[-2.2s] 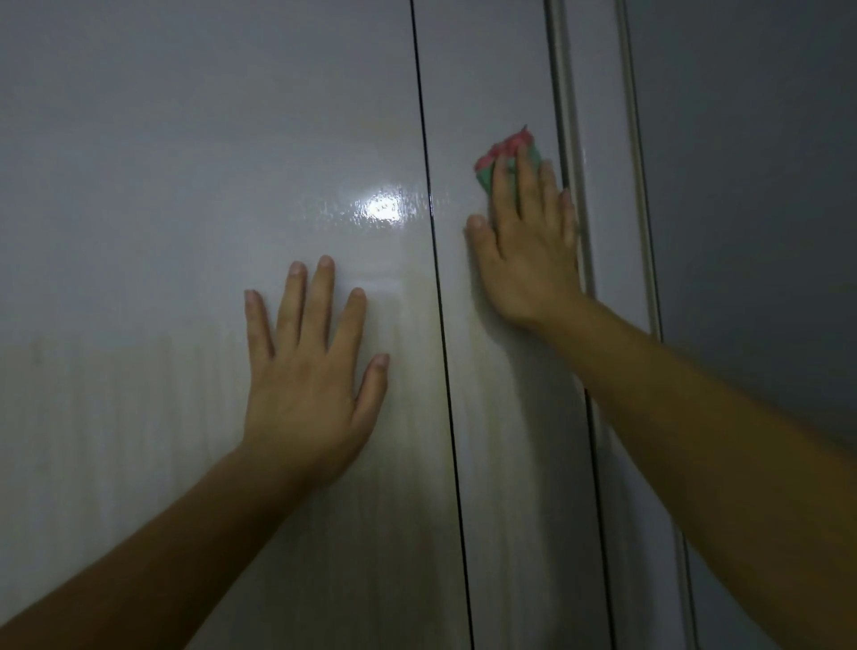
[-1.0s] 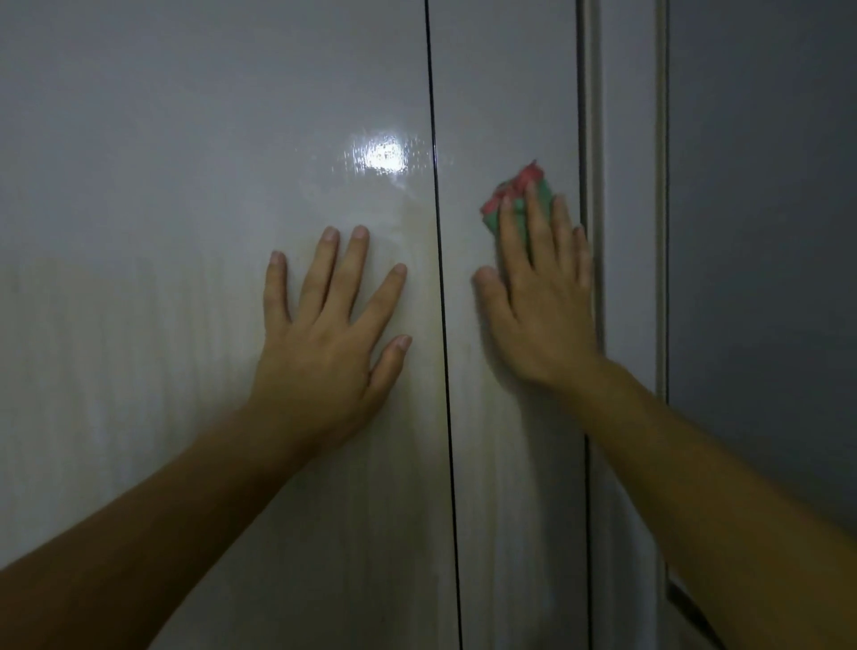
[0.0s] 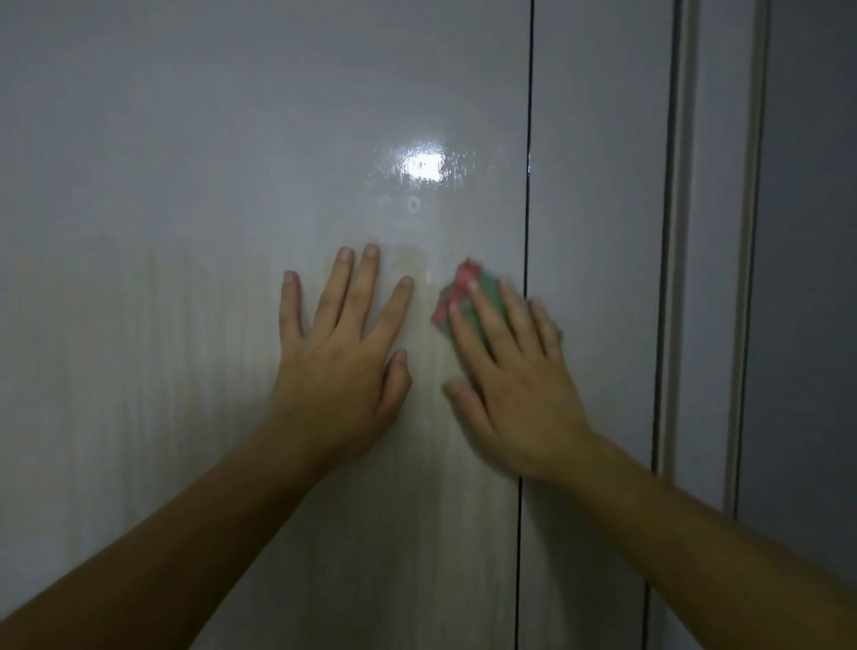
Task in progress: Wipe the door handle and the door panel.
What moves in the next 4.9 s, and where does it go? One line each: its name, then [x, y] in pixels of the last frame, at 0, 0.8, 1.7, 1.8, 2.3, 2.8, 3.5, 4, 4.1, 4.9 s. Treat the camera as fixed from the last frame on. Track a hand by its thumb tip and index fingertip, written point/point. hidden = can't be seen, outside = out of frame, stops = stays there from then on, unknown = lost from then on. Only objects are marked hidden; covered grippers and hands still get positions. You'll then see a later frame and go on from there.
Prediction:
green and pink cleaning cloth: [470, 300] [415, 299] [336, 333] [334, 291] [289, 222] [243, 237] [146, 288] [72, 204] [57, 255] outside
left hand: [399, 349]/[397, 277] [345, 365]/[336, 294] [250, 372]/[220, 301] [240, 374]/[213, 306] [187, 384]/[165, 309] [161, 388]/[146, 313] [43, 403]/[29, 328] outside outside outside
right hand: [453, 369]/[463, 297] [403, 372]/[403, 297] [337, 410]/[320, 335] [336, 359]/[318, 288] [282, 298]/[287, 220] [234, 317]/[238, 234] [145, 364]/[136, 280] [76, 288]/[75, 197] [61, 345]/[49, 257] outside

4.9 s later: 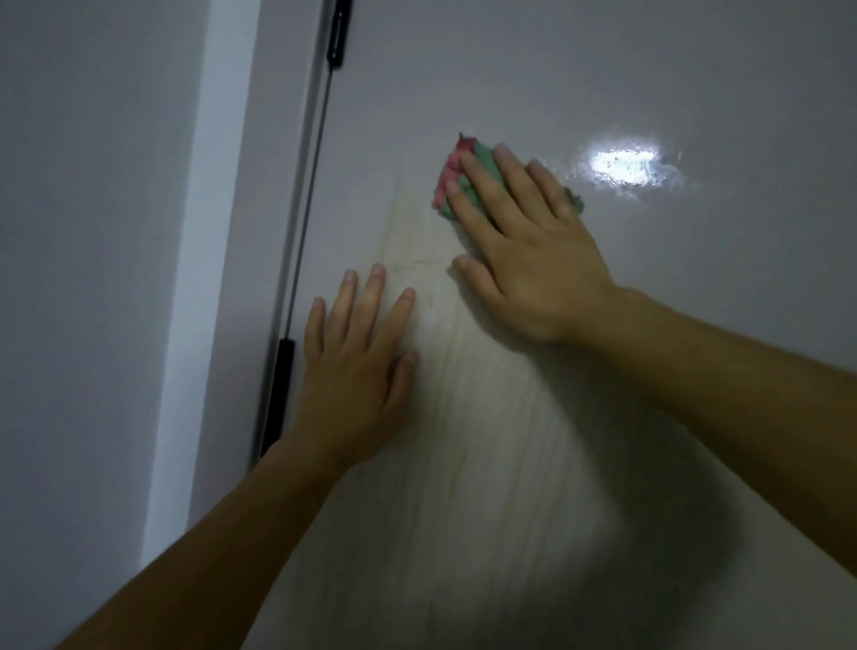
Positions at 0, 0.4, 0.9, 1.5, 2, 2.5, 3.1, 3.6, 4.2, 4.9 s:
green and pink cleaning cloth: [474, 181] [398, 175] [336, 241] [363, 336] [404, 342] [534, 300] [606, 403] [733, 398] outside outside
left hand: [409, 349]/[403, 288] [377, 358]/[355, 295] [367, 402]/[341, 341] [354, 436]/[323, 377] [353, 430]/[337, 376] [398, 426]/[385, 369] [503, 443]/[499, 375] [590, 471]/[592, 401] [697, 497]/[696, 426] [796, 519]/[788, 439]
right hand: [459, 251]/[462, 175] [389, 241]/[383, 167] [348, 296]/[325, 238] [388, 382]/[346, 329] [426, 387]/[394, 330] [512, 369]/[526, 297] [577, 464]/[594, 398] [698, 455]/[735, 389] outside outside

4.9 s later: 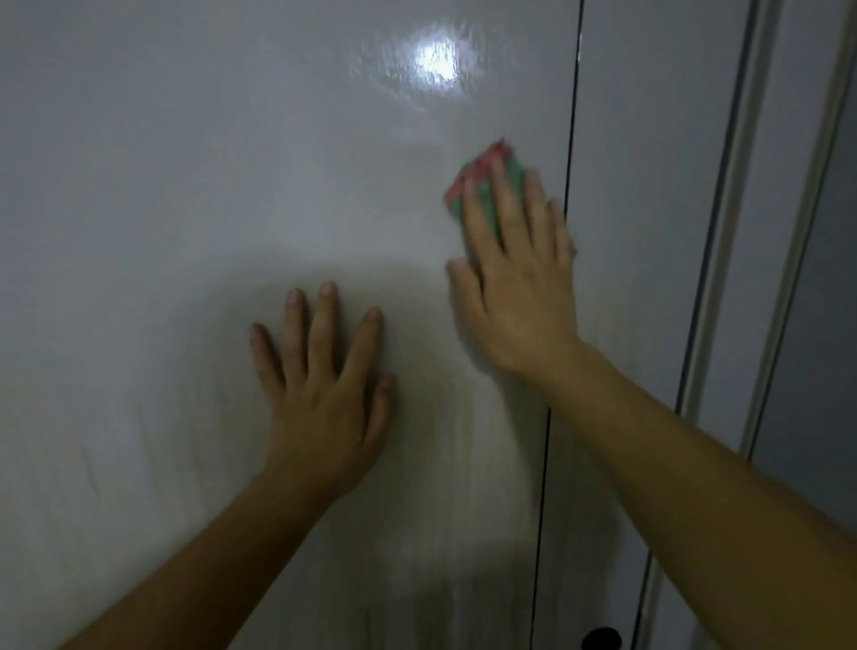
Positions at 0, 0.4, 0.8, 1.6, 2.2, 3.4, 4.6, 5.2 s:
green and pink cleaning cloth: [486, 186] [617, 229] [649, 273] [625, 374] [623, 373] [499, 326] [341, 293] [237, 420]
left hand: [384, 371]/[365, 303] [442, 400]/[437, 331] [460, 396]/[450, 327] [495, 437]/[489, 367] [488, 437]/[482, 369] [384, 428]/[384, 363] [209, 438]/[199, 372] [147, 453]/[136, 385]
right hand: [458, 253]/[479, 177] [569, 285]/[607, 220] [600, 318]/[643, 258] [587, 409]/[626, 357] [568, 406]/[620, 365] [460, 376]/[492, 317] [316, 357]/[334, 289] [242, 479]/[207, 423]

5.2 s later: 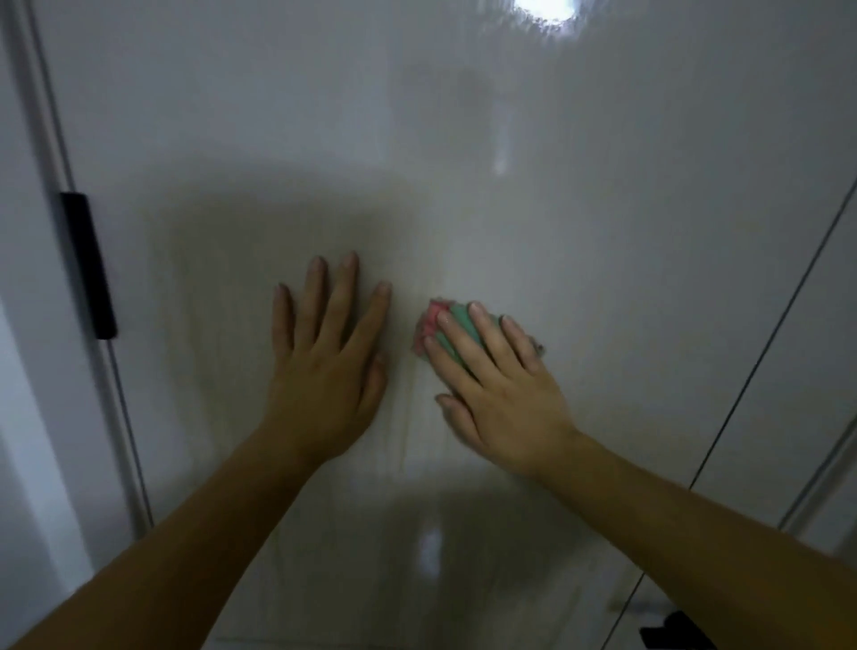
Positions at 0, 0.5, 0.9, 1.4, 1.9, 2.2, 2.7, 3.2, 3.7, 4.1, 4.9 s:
green and pink cleaning cloth: [453, 332] [403, 325] [355, 333] [295, 329] [200, 274] [214, 327] [219, 360] [194, 370] [327, 398] [381, 410] [433, 354]
left hand: [379, 348]/[377, 281] [320, 347]/[311, 279] [265, 350]/[246, 287] [228, 365]/[199, 304] [191, 381]/[154, 328] [191, 407]/[161, 357] [207, 437]/[177, 391] [222, 459]/[188, 417] [271, 435]/[231, 387] [314, 446]/[279, 393] [401, 455]/[387, 397]
right hand: [445, 388]/[433, 329] [406, 378]/[384, 321] [363, 391]/[334, 336] [320, 370]/[273, 322] [241, 319]/[181, 267] [252, 368]/[193, 327] [260, 387]/[199, 359] [237, 401]/[179, 370] [352, 440]/[311, 400] [394, 452]/[369, 408] [434, 405]/[419, 353]

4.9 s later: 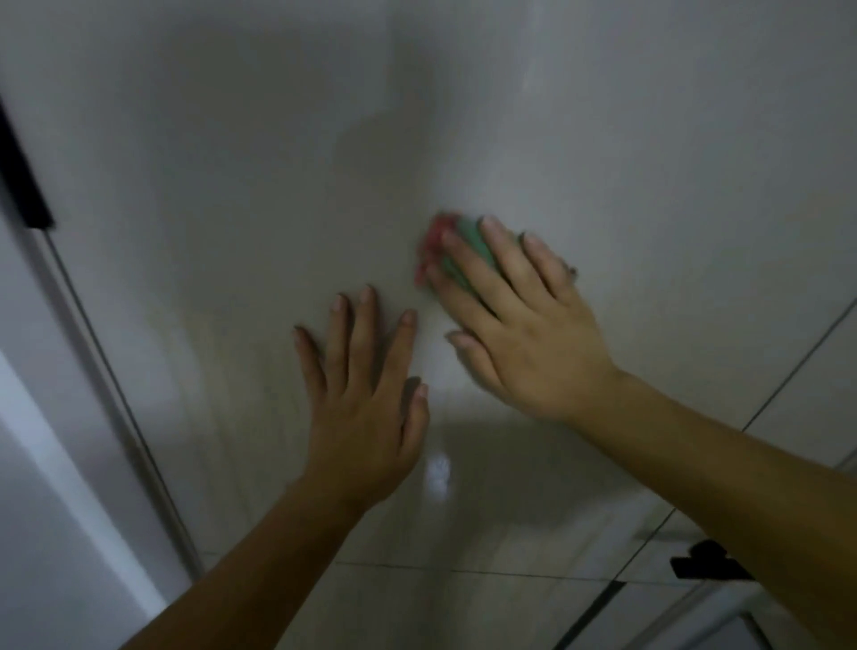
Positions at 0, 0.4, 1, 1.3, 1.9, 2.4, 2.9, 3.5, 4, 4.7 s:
green and pink cleaning cloth: [458, 253] [520, 347] [739, 258] [675, 336] outside [770, 390] [851, 409] [824, 450] [681, 386] [530, 393]
left hand: [418, 377]/[401, 310] [456, 384]/[449, 317] [517, 410]/[522, 348] [578, 422]/[582, 357] [670, 413]/[673, 343] [690, 412]/[700, 347] [690, 415]/[702, 348] [628, 453]/[633, 392] [481, 468]/[484, 414] [483, 468]/[482, 412]
right hand: [458, 319]/[440, 251] [507, 393]/[502, 339] [662, 315]/[733, 255] [645, 379]/[686, 323] [789, 353]/outside [726, 420]/[758, 375] [780, 423]/[844, 406] [765, 439]/[813, 451] [624, 413]/[690, 378] [517, 435]/[522, 386]

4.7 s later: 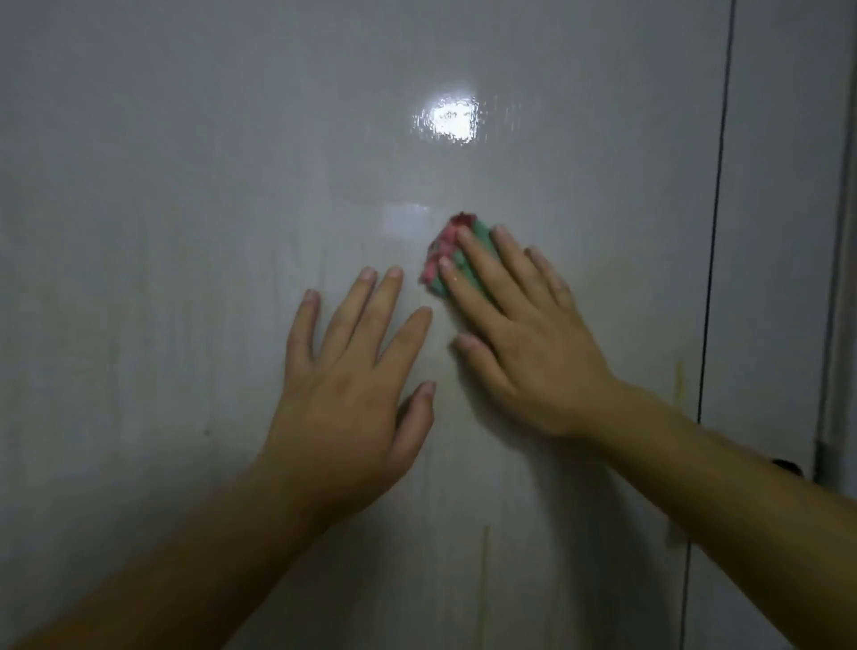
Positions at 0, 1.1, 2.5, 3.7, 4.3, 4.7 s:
green and pink cleaning cloth: [461, 256] [221, 186] outside [119, 376] [262, 207] [325, 242]
left hand: [424, 381]/[412, 313] [105, 402]/[90, 311] outside outside [135, 488]/[116, 402] [214, 480]/[191, 384]
right hand: [460, 331]/[450, 253] [209, 269]/[209, 178] outside [153, 453]/[113, 373] [259, 290]/[255, 201] [322, 318]/[313, 234]

